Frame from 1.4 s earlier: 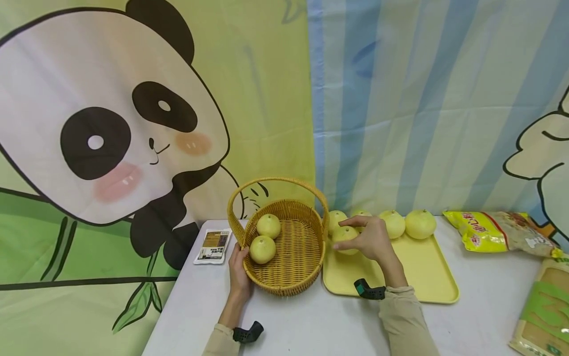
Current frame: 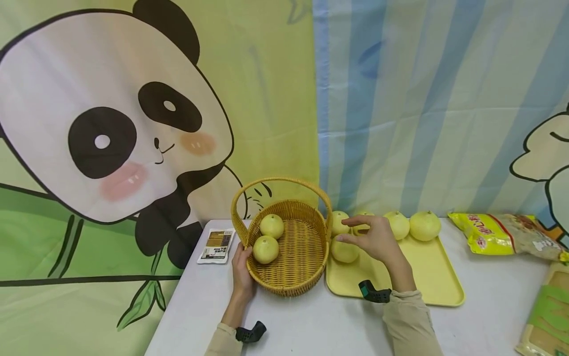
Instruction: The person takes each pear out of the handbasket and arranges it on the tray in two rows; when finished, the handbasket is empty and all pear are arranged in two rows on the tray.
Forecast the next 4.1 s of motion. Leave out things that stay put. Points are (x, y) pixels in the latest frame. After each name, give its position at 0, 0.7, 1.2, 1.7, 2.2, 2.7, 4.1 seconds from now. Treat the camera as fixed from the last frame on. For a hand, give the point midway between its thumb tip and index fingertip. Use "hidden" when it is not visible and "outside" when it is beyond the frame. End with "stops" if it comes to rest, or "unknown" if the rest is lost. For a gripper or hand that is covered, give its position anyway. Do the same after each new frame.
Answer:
pale yellow pear: (266, 249) (266, 249) (266, 249) (266, 249) (265, 259) (268, 265) (333, 232)
right hand: (339, 232) (291, 241) (269, 248) (265, 250) (261, 261) (263, 271) (325, 226)

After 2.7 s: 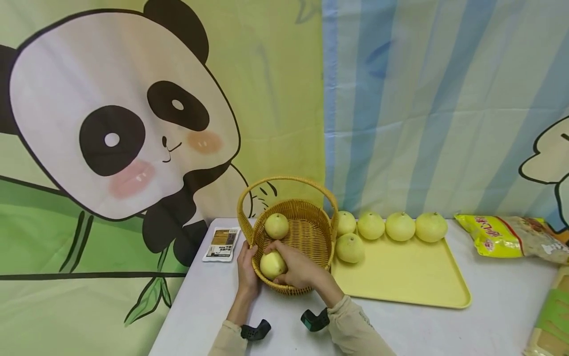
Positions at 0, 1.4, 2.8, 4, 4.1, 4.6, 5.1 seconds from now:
pale yellow pear: (273, 264) (339, 232) (380, 247) stops
right hand: (268, 270) (332, 226) (373, 239) (376, 240) (377, 239) (362, 231) (294, 228)

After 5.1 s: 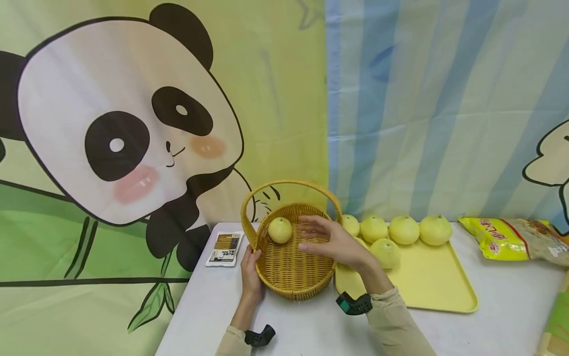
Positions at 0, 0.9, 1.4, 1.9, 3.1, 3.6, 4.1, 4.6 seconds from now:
pale yellow pear: (280, 230) (280, 230) (278, 231) (283, 229) (406, 240) (424, 249) (417, 253) (416, 255)
right hand: (298, 232) (274, 222) (270, 228) (271, 224) (399, 229) (417, 239) (411, 249) (414, 250)

